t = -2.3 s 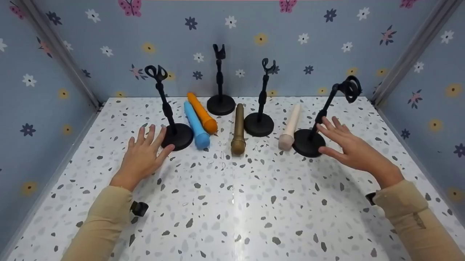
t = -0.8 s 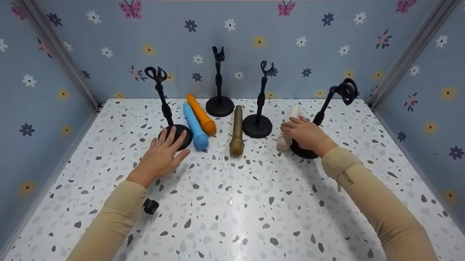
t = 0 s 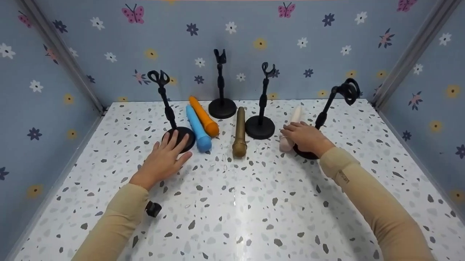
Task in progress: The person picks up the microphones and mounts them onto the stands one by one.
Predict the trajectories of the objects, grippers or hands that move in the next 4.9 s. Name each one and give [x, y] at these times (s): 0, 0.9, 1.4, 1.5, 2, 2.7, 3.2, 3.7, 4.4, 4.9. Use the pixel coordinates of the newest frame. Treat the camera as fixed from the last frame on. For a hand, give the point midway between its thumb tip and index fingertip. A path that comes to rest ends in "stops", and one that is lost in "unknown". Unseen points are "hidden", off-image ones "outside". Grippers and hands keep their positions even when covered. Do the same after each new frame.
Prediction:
pale pink microphone: [291, 130] [286, 141] [283, 145] [282, 144] [279, 137] [310, 130] [333, 129] [353, 121] [344, 131] [339, 133]
right hand: [284, 133] [275, 142] [273, 145] [272, 144] [269, 138] [299, 130] [320, 125] [343, 113] [331, 126] [327, 128]

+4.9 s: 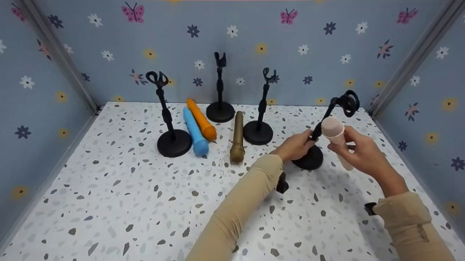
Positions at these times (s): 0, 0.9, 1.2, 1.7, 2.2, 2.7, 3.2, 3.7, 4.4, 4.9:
pale pink microphone: [339, 142] [311, 140] [308, 136] [305, 136] [302, 135] [302, 133] [305, 128] [305, 126] [312, 113] [318, 95]
black microphone stand with ring clip: [320, 128] [288, 132] [280, 134] [269, 135] [267, 135] [262, 137] stops
left hand: [310, 136] [278, 142] [270, 143] [260, 143] [263, 141] [257, 143] [258, 141] [259, 141] [262, 131] [262, 130]
right hand: [326, 136] [302, 132] [297, 133] [292, 137] [289, 136] [289, 134] [291, 126] [290, 123] [298, 109] [308, 89]

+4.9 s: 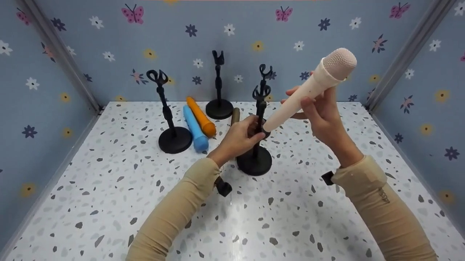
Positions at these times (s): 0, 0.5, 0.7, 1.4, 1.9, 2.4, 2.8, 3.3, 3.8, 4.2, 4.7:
pale pink microphone: [310, 88] [307, 76] [304, 69] [299, 60] [301, 55] [285, 51] [274, 59] [279, 62] [263, 64] [272, 71] [273, 70]
left hand: [259, 124] [262, 112] [263, 108] [263, 109] [262, 107] [259, 96] [260, 98] [267, 107] [263, 114] stops
right hand: [301, 83] [293, 70] [288, 64] [284, 55] [287, 48] [268, 57] [262, 60] [266, 63] [251, 65] [257, 73] [265, 70]

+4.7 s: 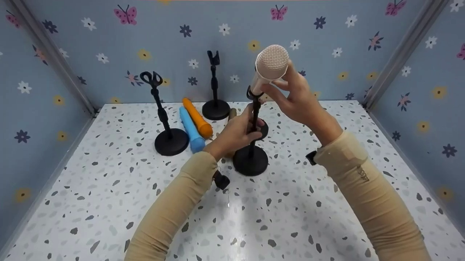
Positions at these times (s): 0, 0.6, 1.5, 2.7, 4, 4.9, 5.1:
pale pink microphone: [267, 70] [269, 76] [264, 78] [262, 82] stops
right hand: [260, 71] [258, 76] [255, 76] [252, 80] [251, 80] [256, 80] [265, 86]

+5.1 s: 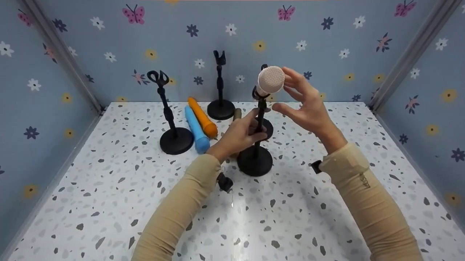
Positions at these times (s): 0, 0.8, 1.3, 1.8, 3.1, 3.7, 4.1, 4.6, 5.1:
right hand: [272, 87] [258, 147] [256, 159] [256, 160] [255, 156] stops

